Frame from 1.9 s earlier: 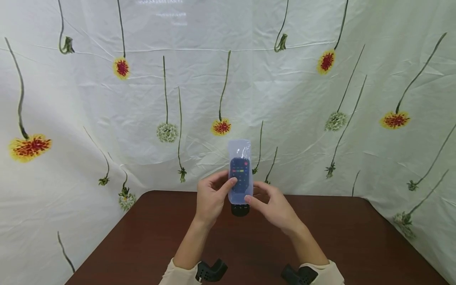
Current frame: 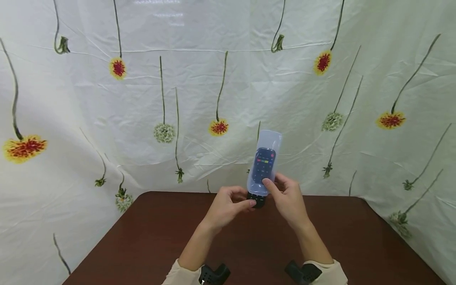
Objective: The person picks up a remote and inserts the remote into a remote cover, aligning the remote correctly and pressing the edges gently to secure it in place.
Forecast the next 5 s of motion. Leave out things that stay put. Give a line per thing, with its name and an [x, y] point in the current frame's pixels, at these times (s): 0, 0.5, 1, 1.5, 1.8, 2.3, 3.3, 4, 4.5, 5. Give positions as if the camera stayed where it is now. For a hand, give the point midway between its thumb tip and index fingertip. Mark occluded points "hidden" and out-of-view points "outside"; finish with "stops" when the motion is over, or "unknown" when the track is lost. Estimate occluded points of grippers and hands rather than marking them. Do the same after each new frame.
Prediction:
black remote control: [261, 177] [261, 178] [262, 178] [253, 184] [242, 193] [237, 196] [235, 192] [237, 189] [242, 193] [262, 178]
translucent blue remote cover: [264, 163] [264, 164] [264, 165] [254, 172] [241, 180] [237, 183] [234, 179] [237, 179] [243, 183] [264, 169]
left hand: [246, 200] [246, 200] [247, 201] [230, 180] [228, 177] [226, 178] [224, 175] [226, 176] [232, 180] [246, 193]
right hand: [252, 177] [251, 178] [252, 179] [244, 185] [234, 192] [229, 195] [225, 218] [224, 211] [234, 189] [253, 176]

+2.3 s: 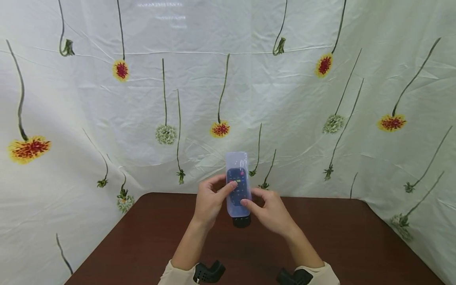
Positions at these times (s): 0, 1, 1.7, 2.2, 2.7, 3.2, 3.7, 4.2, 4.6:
black remote control: [239, 197] [236, 193] [239, 191] [243, 194] [263, 180] [265, 177] [263, 175] [263, 178] [249, 189]
translucent blue remote cover: [238, 184] [236, 180] [239, 180] [245, 184] [265, 171] [268, 168] [266, 168] [267, 170] [249, 181]
left hand: [228, 179] [226, 176] [228, 177] [234, 181] [247, 194] [252, 199] [249, 198] [238, 187] [231, 179]
right hand: [230, 196] [227, 219] [226, 212] [235, 190] [254, 178] [258, 174] [253, 176] [254, 177] [240, 187]

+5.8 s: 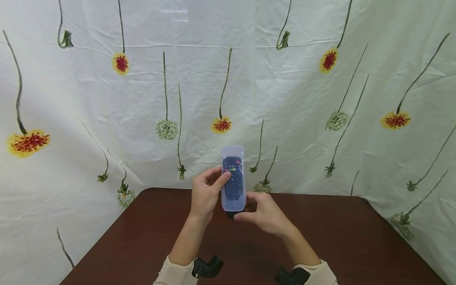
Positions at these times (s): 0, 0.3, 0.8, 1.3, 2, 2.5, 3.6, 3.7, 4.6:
black remote control: [234, 187] [234, 182] [239, 182] [246, 188] [268, 174] [271, 171] [252, 181] [248, 183] [236, 184]
translucent blue remote cover: [233, 178] [235, 176] [239, 178] [246, 183] [268, 170] [271, 167] [252, 178] [248, 181] [236, 181]
left hand: [221, 170] [224, 171] [229, 173] [236, 178] [251, 193] [254, 198] [234, 178] [233, 177] [223, 170]
right hand: [224, 207] [223, 203] [229, 196] [239, 186] [260, 174] [263, 171] [245, 183] [241, 186] [229, 207]

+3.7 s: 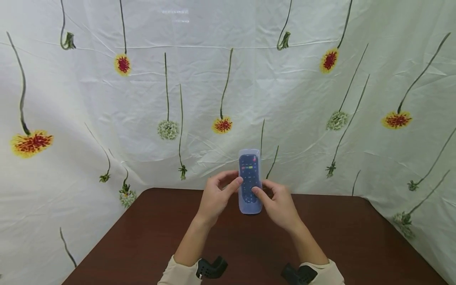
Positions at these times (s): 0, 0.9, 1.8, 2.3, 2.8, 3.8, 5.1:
black remote control: [249, 183] [237, 184] [234, 178] [243, 185] [260, 176] [264, 172] [264, 173]
translucent blue remote cover: [249, 181] [237, 181] [234, 178] [243, 185] [260, 176] [264, 172] [264, 174]
left hand: [234, 177] [225, 170] [223, 168] [233, 175] [247, 187] [251, 195] [250, 196]
right hand: [242, 185] [230, 207] [226, 205] [238, 187] [252, 179] [257, 176] [256, 179]

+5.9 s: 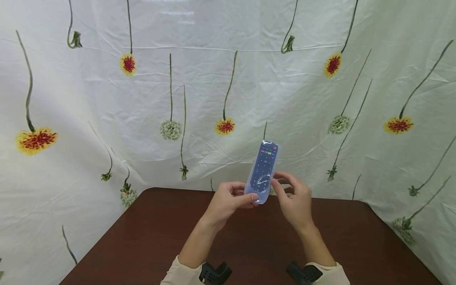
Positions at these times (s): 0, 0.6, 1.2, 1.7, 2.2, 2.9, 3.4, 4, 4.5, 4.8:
black remote control: [263, 171] [261, 174] [262, 178] [258, 183] [255, 187] [252, 195] [255, 196] stops
translucent blue remote cover: [262, 172] [261, 175] [262, 177] [258, 182] [255, 187] [251, 197] [255, 197] stops
left hand: [248, 193] [247, 193] [248, 194] [243, 186] [241, 186] [240, 182] [242, 185] [239, 182] [239, 184] [239, 188]
right hand: [263, 177] [258, 183] [259, 182] [254, 184] [250, 187] stops

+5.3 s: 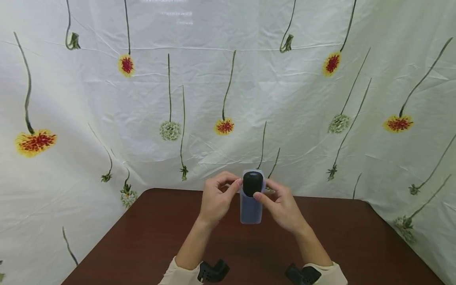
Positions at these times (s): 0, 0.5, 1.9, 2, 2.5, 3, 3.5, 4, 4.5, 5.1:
left hand: [234, 181] [231, 176] [241, 179] [242, 180] [240, 179] [239, 178] [239, 179] [240, 181] stops
right hand: [243, 187] [238, 188] [245, 184] [246, 184] [247, 184] [252, 181] [251, 183] [252, 185] [255, 186] [256, 185]

